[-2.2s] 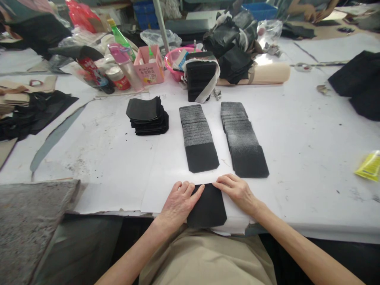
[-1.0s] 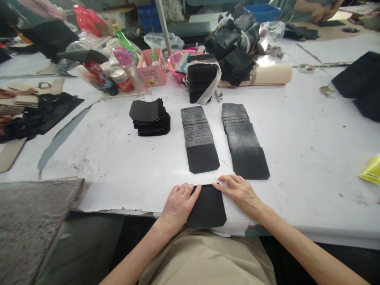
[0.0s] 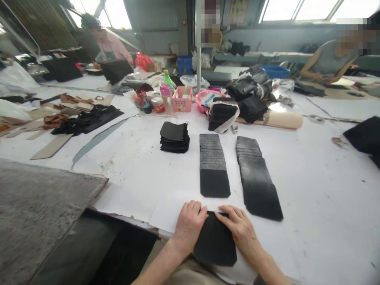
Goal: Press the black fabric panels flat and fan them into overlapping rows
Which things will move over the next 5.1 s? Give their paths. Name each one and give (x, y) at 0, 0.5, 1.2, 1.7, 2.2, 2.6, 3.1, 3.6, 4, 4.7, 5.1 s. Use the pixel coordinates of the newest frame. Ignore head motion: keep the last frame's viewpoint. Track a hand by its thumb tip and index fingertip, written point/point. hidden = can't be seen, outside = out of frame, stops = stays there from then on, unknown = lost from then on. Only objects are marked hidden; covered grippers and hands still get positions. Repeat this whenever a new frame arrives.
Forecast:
black fabric panel with clipped corners: (216, 238) (218, 235) (166, 185) stops
black fabric panel with clipped corners: (214, 182) (214, 182) (214, 182) (214, 182) (214, 182) (214, 181) (215, 180) (224, 211) (214, 228) stops
left hand: (203, 214)/(206, 210) (207, 214)/(210, 213) (151, 186)/(152, 186) (196, 204)/(202, 199) (198, 205)/(206, 199) (198, 203)/(207, 195) (203, 201)/(210, 193) (199, 196)/(204, 191) (202, 215)/(202, 219) (207, 207)/(207, 210) (205, 212)/(207, 212)
right hand: (226, 220)/(215, 214) (243, 220)/(229, 213) (219, 196)/(215, 195) (220, 194)/(217, 196) (221, 195)/(218, 196) (216, 197)/(213, 197) (221, 188)/(220, 189) (230, 229)/(228, 233) (218, 234)/(216, 236) (219, 207)/(216, 208) (221, 212)/(214, 211)

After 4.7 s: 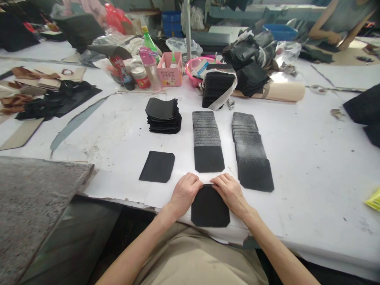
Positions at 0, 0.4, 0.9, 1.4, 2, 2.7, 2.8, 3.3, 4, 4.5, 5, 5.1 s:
left hand: (202, 185)/(202, 188) (201, 190)/(203, 190) (201, 190)/(205, 186) (201, 191)/(206, 187) (200, 191)/(206, 187) (194, 191)/(200, 188) (193, 192)/(199, 188) (188, 194)/(196, 189) (206, 194)/(215, 187) (207, 197)/(216, 188) (208, 192)/(205, 189) (204, 191)/(201, 193)
right hand: (214, 185)/(211, 185) (216, 189)/(210, 189) (216, 191)/(209, 188) (216, 192)/(210, 189) (219, 192)/(212, 189) (223, 191)/(216, 188) (225, 191)/(217, 188) (231, 194)/(221, 188) (232, 192)/(223, 185) (230, 193)/(223, 189) (214, 189)/(216, 191) (212, 185)/(214, 185)

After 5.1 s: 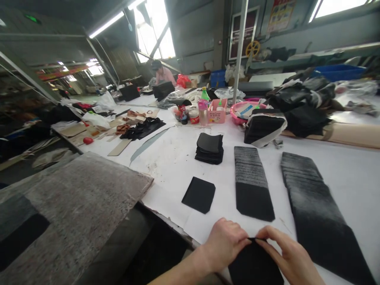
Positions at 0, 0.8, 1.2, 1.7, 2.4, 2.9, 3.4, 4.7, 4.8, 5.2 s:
black fabric panel with clipped corners: (255, 266) (201, 194) stops
black fabric panel with clipped corners: (254, 201) (254, 201) (255, 201) (279, 199) (258, 265) (258, 269) (260, 271) (262, 273) stops
left hand: (250, 242)/(245, 243) (191, 185)/(192, 179) (197, 190)/(196, 184) (244, 217)/(248, 208) (239, 242)/(239, 246) (244, 236)/(246, 236) (246, 239)/(248, 239) (243, 241)/(252, 238) (243, 241)/(250, 238) (242, 241)/(248, 238)
right hand: (260, 238)/(262, 239) (261, 224)/(255, 215) (261, 219)/(255, 218) (289, 222)/(286, 221) outside (262, 240)/(263, 242) (264, 243)/(259, 244) (270, 251)/(261, 245) (272, 251)/(262, 245) (274, 252)/(264, 246)

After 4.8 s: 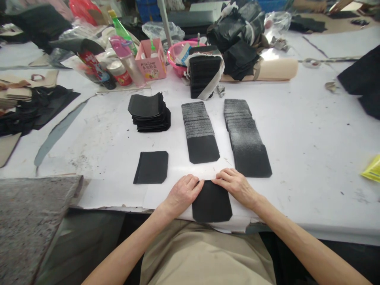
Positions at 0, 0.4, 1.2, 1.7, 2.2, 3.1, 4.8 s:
black fabric panel with clipped corners: (212, 201) (212, 202) (214, 202) (213, 201) (214, 202) (202, 202) (150, 168)
left hand: (197, 187)/(203, 182) (196, 188)/(201, 183) (195, 191)/(202, 183) (191, 192)/(199, 185) (199, 190)/(208, 182) (200, 185)/(198, 187) unknown
right hand: (217, 184)/(212, 182) (219, 184)/(213, 182) (224, 184)/(217, 182) (233, 184)/(223, 181) (219, 186)/(212, 179) (207, 179)/(208, 180) (214, 159)/(215, 156)

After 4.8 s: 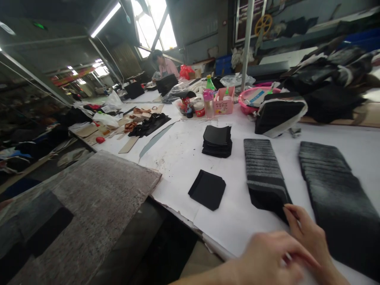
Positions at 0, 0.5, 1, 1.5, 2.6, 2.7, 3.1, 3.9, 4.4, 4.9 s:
black fabric panel with clipped corners: (270, 199) (274, 210) (277, 264) (276, 265) (275, 266) stops
right hand: (283, 210)/(281, 206) (290, 235)/(280, 233) outside (276, 234)/(275, 233) (280, 244)/(270, 235) (281, 245)/(271, 236) (282, 246)/(272, 236) (291, 248)/(280, 240) (298, 251)/(287, 243) (312, 258)/(295, 245)

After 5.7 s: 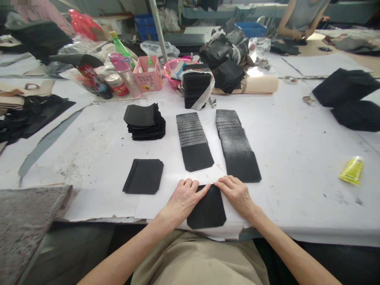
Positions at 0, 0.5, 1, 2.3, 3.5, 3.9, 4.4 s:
black fabric panel with clipped corners: (207, 207) (206, 206) (207, 207) (204, 207) (150, 175) (145, 176) (145, 176)
left hand: (196, 193)/(209, 184) (200, 193)/(209, 185) (204, 195)/(211, 186) (183, 198)/(188, 189) (129, 173)/(130, 168) (182, 189)/(185, 184) (188, 181)/(191, 174)
right hand: (220, 187)/(215, 185) (219, 186)/(216, 185) (222, 190)/(214, 186) (212, 186)/(215, 190) (199, 171)/(197, 163) (199, 169)/(198, 166) (199, 166)/(198, 165)

